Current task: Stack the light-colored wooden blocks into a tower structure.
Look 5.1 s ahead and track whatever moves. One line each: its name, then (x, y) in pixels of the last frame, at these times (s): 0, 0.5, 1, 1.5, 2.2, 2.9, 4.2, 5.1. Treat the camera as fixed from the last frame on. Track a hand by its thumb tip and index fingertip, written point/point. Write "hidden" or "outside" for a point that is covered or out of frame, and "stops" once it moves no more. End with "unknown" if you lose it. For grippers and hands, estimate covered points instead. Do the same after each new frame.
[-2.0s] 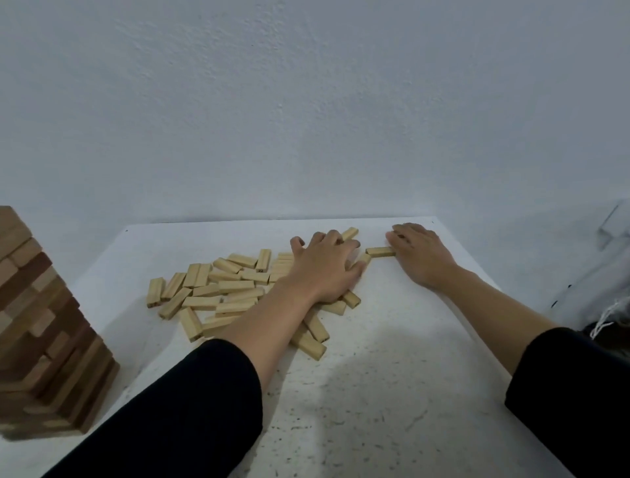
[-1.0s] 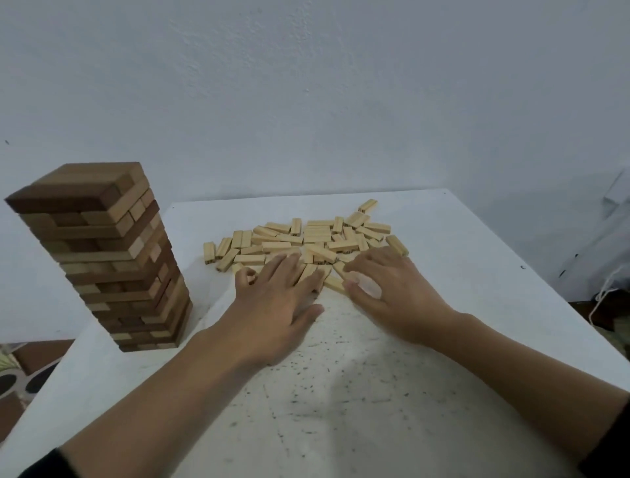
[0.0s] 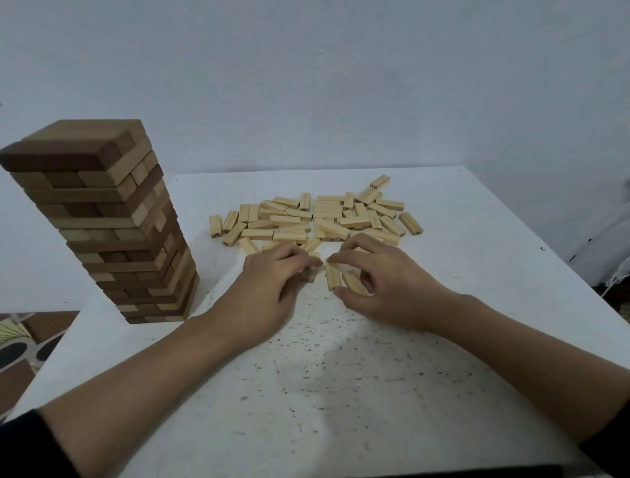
row of three light wooden blocks: (335, 276) (346, 289) (343, 314) (347, 318) (455, 287) hidden (450, 287) (450, 287)
row of three light wooden blocks: hidden hidden hidden hidden hidden hidden (311, 287) (315, 302)
left hand: (302, 274)/(321, 266) (328, 311)/(341, 292) (334, 333)/(337, 294) (346, 341)/(342, 300) (462, 309)/(444, 274) (297, 283)/(292, 255) (306, 301)/(311, 275) (316, 324)/(310, 284)
right hand: (333, 288)/(326, 265) (359, 310)/(349, 281) (362, 333)/(347, 301) (358, 339)/(343, 300) (463, 306)/(446, 274) (363, 272)/(361, 260) (321, 302)/(310, 279) (322, 321)/(316, 285)

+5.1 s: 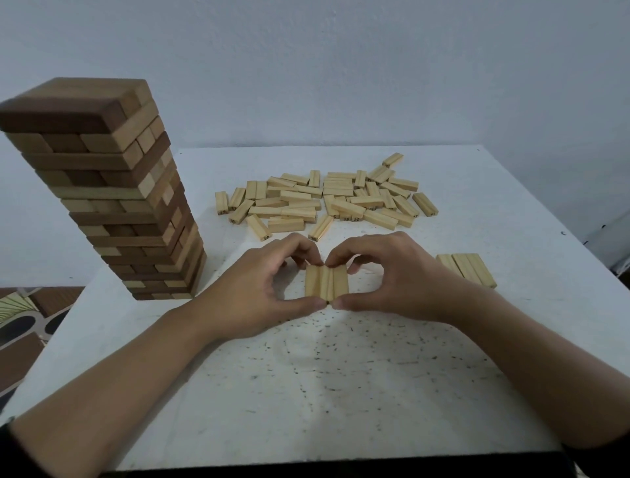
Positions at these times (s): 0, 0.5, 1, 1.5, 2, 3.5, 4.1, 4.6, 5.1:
row of three light wooden blocks: (326, 282) (326, 277) (327, 278) (326, 276) (328, 275) (325, 266) (325, 267) (325, 268) (380, 262)
left hand: (326, 304)/(320, 263) (323, 296)/(322, 246) (317, 278)/(311, 257) (323, 300)/(323, 248) (325, 295)/(315, 240) (319, 281)/(311, 238) (315, 280)/(315, 244) (318, 284)/(315, 255) (378, 280)/(362, 251)
right hand: (332, 300)/(326, 264) (324, 296)/(320, 256) (346, 289)/(329, 241) (327, 295)/(327, 246) (341, 299)/(352, 242) (336, 283)/(341, 224) (334, 282)/(329, 243) (334, 282)/(330, 250) (392, 275)/(378, 247)

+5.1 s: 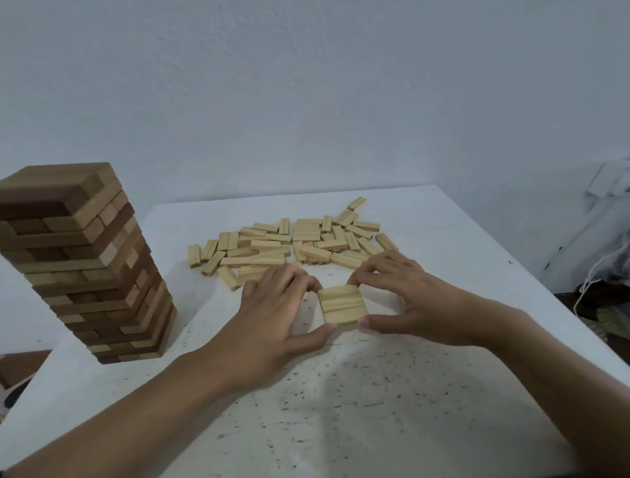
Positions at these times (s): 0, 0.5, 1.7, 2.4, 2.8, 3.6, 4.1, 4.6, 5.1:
row of three light wooden blocks: (343, 306) (426, 290) (429, 299) stops
left hand: (339, 325)/(327, 296) (430, 304)/(405, 281) (435, 315)/(412, 287) (435, 326)/(410, 279) (434, 322)/(412, 285) (434, 323)/(410, 281) (422, 315)/(394, 276) (425, 318)/(399, 279) (425, 319)/(398, 278)
right hand: (355, 317)/(342, 290) (446, 308)/(424, 282) (451, 321)/(429, 284) (451, 324)/(429, 278) (449, 325)/(426, 281) (448, 326)/(425, 278) (465, 319)/(443, 276) (464, 319)/(436, 276) (462, 316)/(435, 279)

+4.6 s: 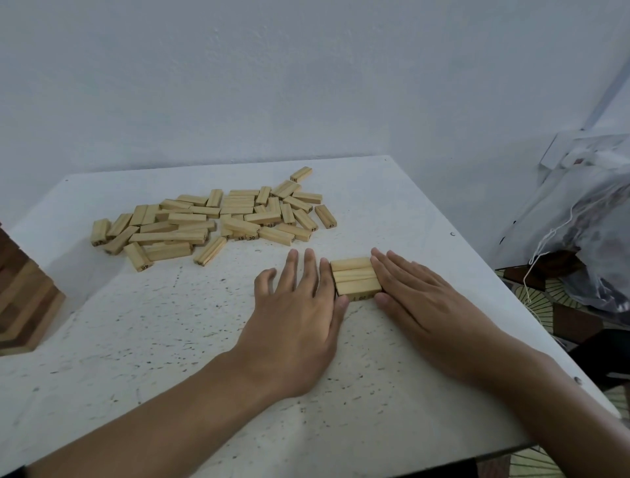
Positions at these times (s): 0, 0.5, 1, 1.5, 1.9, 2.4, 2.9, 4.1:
left hand: (344, 295)/(328, 254) (346, 297)/(328, 253) (346, 298)/(329, 256) (288, 282)/(291, 253) (201, 294)/(207, 275) (184, 299)/(195, 293) (180, 286)/(191, 264) (169, 285)/(199, 273)
right hand: (384, 295)/(367, 250) (383, 292)/(367, 253) (382, 294)/(368, 252) (359, 261)/(348, 244) (263, 250)/(263, 233) (229, 243)/(235, 227) (220, 267)/(218, 261) (219, 260)/(205, 232)

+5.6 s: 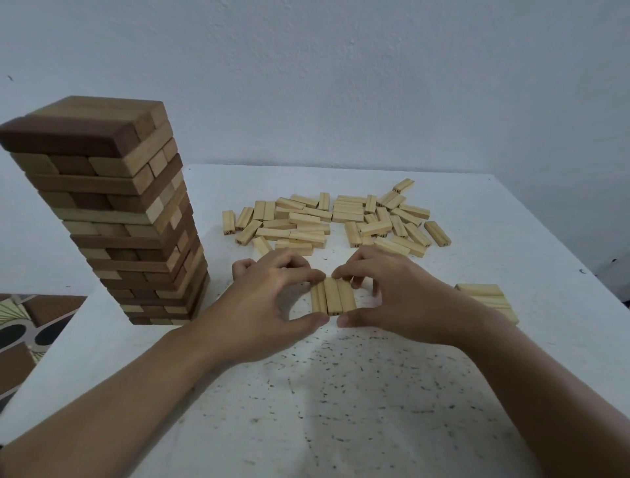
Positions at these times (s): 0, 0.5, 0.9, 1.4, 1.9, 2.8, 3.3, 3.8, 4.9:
row of three light wooden blocks: (333, 296) (333, 299) (335, 301) (335, 301) (363, 285) (524, 287) (515, 294) (516, 295) (525, 301)
left hand: (332, 314)/(332, 273) (338, 319)/(329, 275) (340, 324)/(332, 276) (342, 328)/(333, 279) (368, 315)/(352, 265) (525, 315)/(490, 268) (506, 315)/(484, 274) (515, 322)/(483, 274) (522, 325)/(484, 281)
right hand: (331, 320)/(326, 271) (333, 322)/(327, 280) (340, 328)/(327, 272) (338, 324)/(327, 290) (359, 309)/(345, 269) (503, 309)/(484, 274) (499, 315)/(480, 280) (498, 317)/(479, 281) (505, 323)/(483, 285)

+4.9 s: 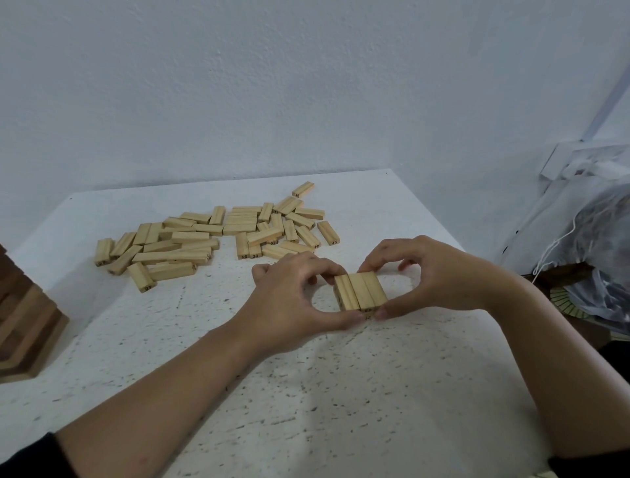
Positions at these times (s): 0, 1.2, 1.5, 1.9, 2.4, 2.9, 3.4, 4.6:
light wooden block: (172, 270) (172, 270) (172, 270) (172, 270) (172, 270) (175, 274) (177, 279) (166, 302)
light wooden block: hidden hidden hidden hidden (274, 252) (274, 252) hidden (181, 291)
left hand: (372, 313)/(353, 275) (368, 321)/(348, 278) (368, 315)/(350, 279) (369, 319)/(351, 282) (365, 326)/(344, 262) (220, 271)/(222, 243) (175, 321)/(196, 267) (161, 307)/(172, 261)
right hand: (374, 312)/(356, 278) (377, 316)/(357, 277) (376, 315)/(357, 278) (375, 314)/(357, 278) (361, 289)/(349, 266) (307, 255)/(294, 251) (232, 278)/(229, 267) (209, 304)/(177, 301)

